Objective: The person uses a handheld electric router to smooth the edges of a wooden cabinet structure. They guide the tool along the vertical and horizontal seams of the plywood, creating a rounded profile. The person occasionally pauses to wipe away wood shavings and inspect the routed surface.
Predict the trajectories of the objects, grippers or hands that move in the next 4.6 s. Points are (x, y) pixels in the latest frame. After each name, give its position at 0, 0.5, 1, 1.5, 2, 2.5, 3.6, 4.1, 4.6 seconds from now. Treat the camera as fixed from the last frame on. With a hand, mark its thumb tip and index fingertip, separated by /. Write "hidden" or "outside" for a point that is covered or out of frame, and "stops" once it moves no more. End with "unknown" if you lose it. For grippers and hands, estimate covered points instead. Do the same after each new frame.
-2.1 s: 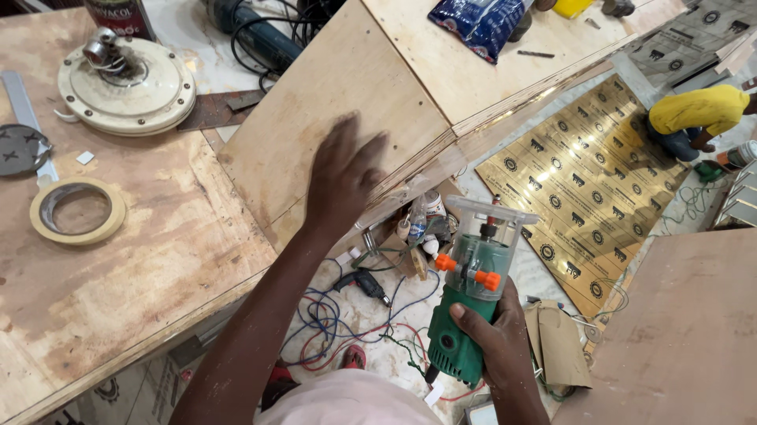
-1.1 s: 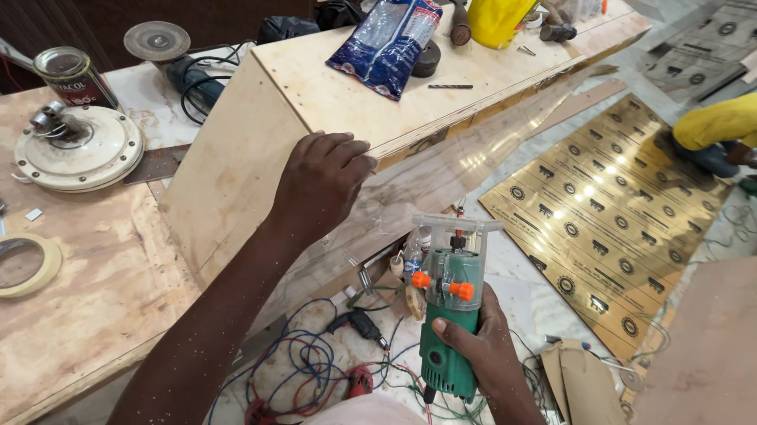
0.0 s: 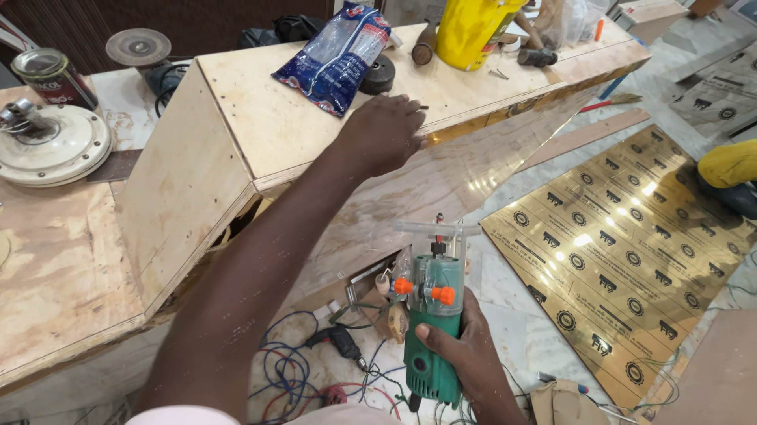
green handheld electric router: (434, 313) (463, 313) (465, 306) (462, 309) (452, 300) (456, 302) (449, 251) (498, 252) (479, 238)
left hand: (423, 140)/(421, 114) (450, 108)/(435, 76) (427, 139)/(444, 126) (355, 171)/(365, 140) (306, 189)/(308, 176) (297, 190)/(296, 181) (451, 241)/(472, 232) (512, 243)/(509, 223) (478, 224)/(490, 215)
right hand: (421, 330)/(436, 286) (452, 329)/(464, 292) (451, 317)/(463, 284) (449, 321)/(460, 285) (442, 317)/(451, 276) (446, 323)/(453, 279) (480, 371)/(486, 285) (552, 363)/(538, 289) (485, 297)/(506, 219)

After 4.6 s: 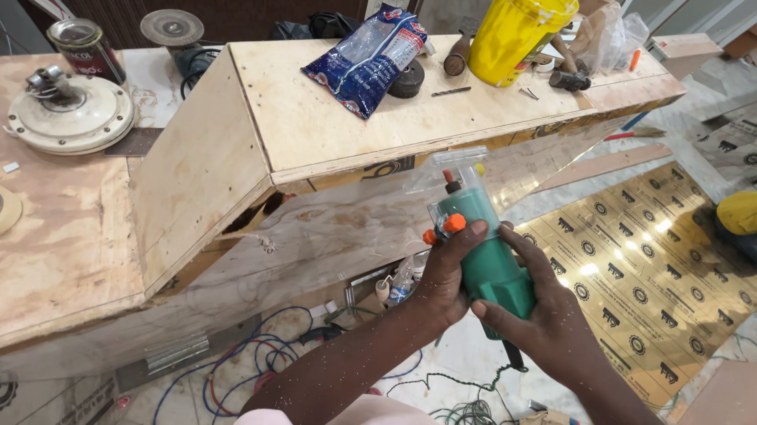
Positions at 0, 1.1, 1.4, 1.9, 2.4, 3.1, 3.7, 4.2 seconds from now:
green handheld electric router: (479, 246) (460, 208) (459, 209) (451, 208) (442, 208) (434, 208) (430, 209) (423, 209)
left hand: (479, 229)/(493, 224) (460, 194)/(471, 194) (458, 196)/(469, 193) (451, 196)/(464, 195) (443, 199)/(457, 197) (434, 201)/(447, 199) (430, 204)/(445, 201) (424, 206)/(438, 202)
right hand: (478, 306)/(509, 229) (469, 257)/(485, 198) (464, 260)/(482, 198) (460, 249)/(473, 198) (450, 251)/(464, 197) (441, 253)/(455, 200) (435, 253)/(450, 200) (425, 258)/(441, 198)

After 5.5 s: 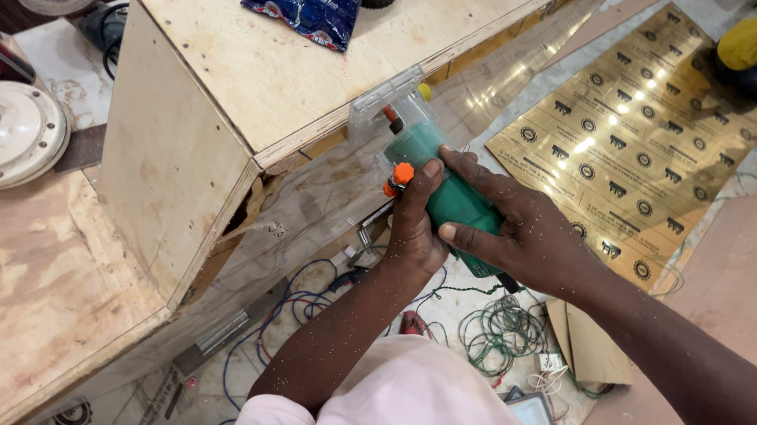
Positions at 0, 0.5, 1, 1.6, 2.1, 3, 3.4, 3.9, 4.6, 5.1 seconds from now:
green handheld electric router: (432, 168) (430, 167) (427, 172) (419, 177) (415, 178) (406, 182) (405, 180) (402, 181) (396, 186) (394, 185)
left hand: (428, 166)/(452, 152) (427, 169)/(450, 153) (421, 172)/(456, 162) (413, 175)/(452, 165) (409, 180)/(440, 160) (403, 185)/(432, 164) (399, 184)/(430, 161) (394, 185)/(434, 165) (388, 190)/(428, 172) (385, 194)/(428, 176)
right hand: (446, 237)/(447, 154) (445, 236)/(447, 153) (439, 241)/(443, 155) (429, 249)/(434, 162) (425, 251)/(432, 163) (415, 256)/(420, 168) (412, 258)/(420, 169) (409, 260)/(416, 170) (403, 264)/(407, 173) (402, 269)/(411, 177)

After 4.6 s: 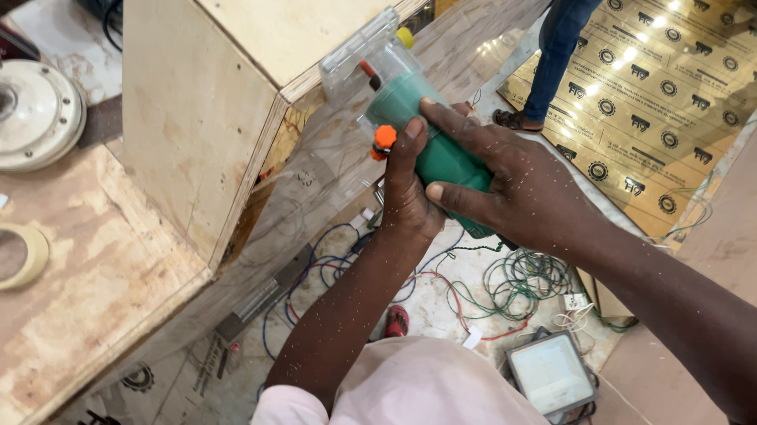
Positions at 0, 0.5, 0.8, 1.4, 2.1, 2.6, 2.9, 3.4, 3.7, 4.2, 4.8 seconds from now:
green handheld electric router: (418, 120) (415, 120) (410, 121) (406, 120) (404, 126) (401, 128) (399, 127) (399, 127) (406, 132) (446, 245) (409, 237)
left hand: (410, 126)/(448, 107) (407, 129)/(447, 111) (401, 129)/(443, 110) (398, 130)/(444, 112) (396, 137)/(438, 117) (393, 140)/(436, 119) (389, 139)/(432, 117) (391, 134)/(430, 112) (401, 137)/(427, 118) (462, 253)/(466, 225) (425, 243)/(422, 223)
right hand: (433, 197)/(430, 101) (432, 204)/(434, 106) (426, 203)/(428, 104) (422, 205)/(425, 104) (419, 211)/(420, 113) (415, 212)/(415, 113) (414, 211)/(412, 112) (413, 210)/(412, 108) (422, 207)/(432, 111) (446, 297)/(477, 230) (439, 274)/(453, 231)

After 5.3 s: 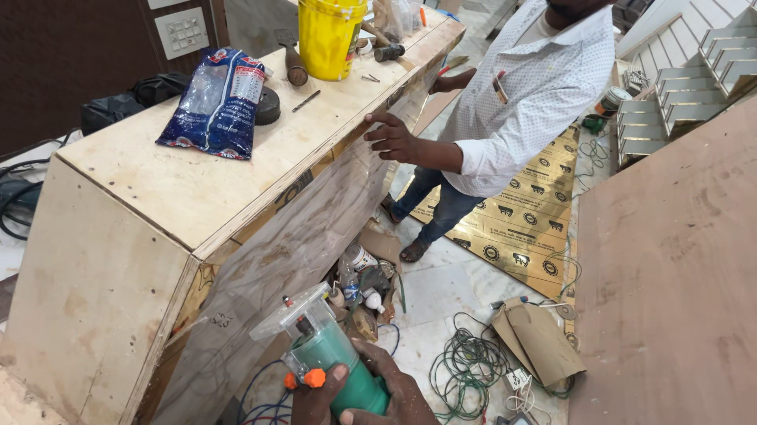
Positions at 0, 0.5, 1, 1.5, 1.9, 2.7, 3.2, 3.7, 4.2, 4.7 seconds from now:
green handheld electric router: (326, 360) (332, 366) (313, 384) (299, 389) (295, 375) (310, 283) (296, 264) (298, 262) (294, 265) (291, 270)
left hand: (341, 372)/(335, 346) (343, 373)/(341, 342) (330, 403)/(326, 353) (314, 400)/(313, 359) (306, 385)/(313, 346) (298, 281)/(322, 260) (281, 265)/(310, 247) (285, 262)/(304, 243) (280, 266)/(305, 246) (280, 272)/(299, 251)
right hand: (345, 415)/(357, 343) (368, 382)/(362, 345) (318, 240)/(285, 196) (320, 213)/(284, 176) (332, 338)/(327, 319) (347, 340)/(343, 263) (335, 316)/(326, 245) (338, 312)/(326, 244) (336, 315)/(324, 246) (334, 324)/(322, 252)

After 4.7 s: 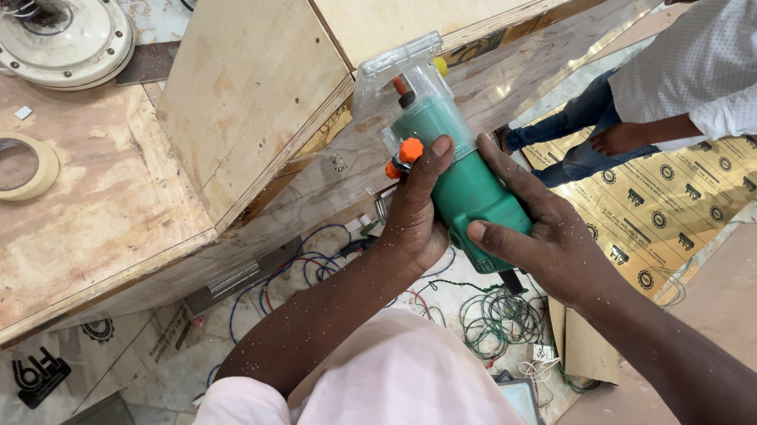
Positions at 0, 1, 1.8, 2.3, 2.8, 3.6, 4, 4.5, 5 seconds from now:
green handheld electric router: (445, 151) (433, 157) (425, 159) (422, 161) (430, 158) (417, 166) (430, 160) (447, 151) (476, 135)
left hand: (438, 146)/(453, 135) (427, 155)/(439, 139) (416, 159)/(434, 147) (416, 160)/(429, 145) (424, 159)/(436, 146) (408, 170)/(427, 157) (423, 163)/(437, 148) (439, 153)/(450, 146) (471, 137)/(477, 129)
right hand: (473, 232)/(488, 145) (461, 240)/(477, 153) (453, 244)/(468, 154) (451, 247)/(465, 158) (458, 244)/(473, 155) (444, 257)/(460, 164) (460, 248)/(473, 159) (476, 238)/(491, 150) (501, 217)/(516, 133)

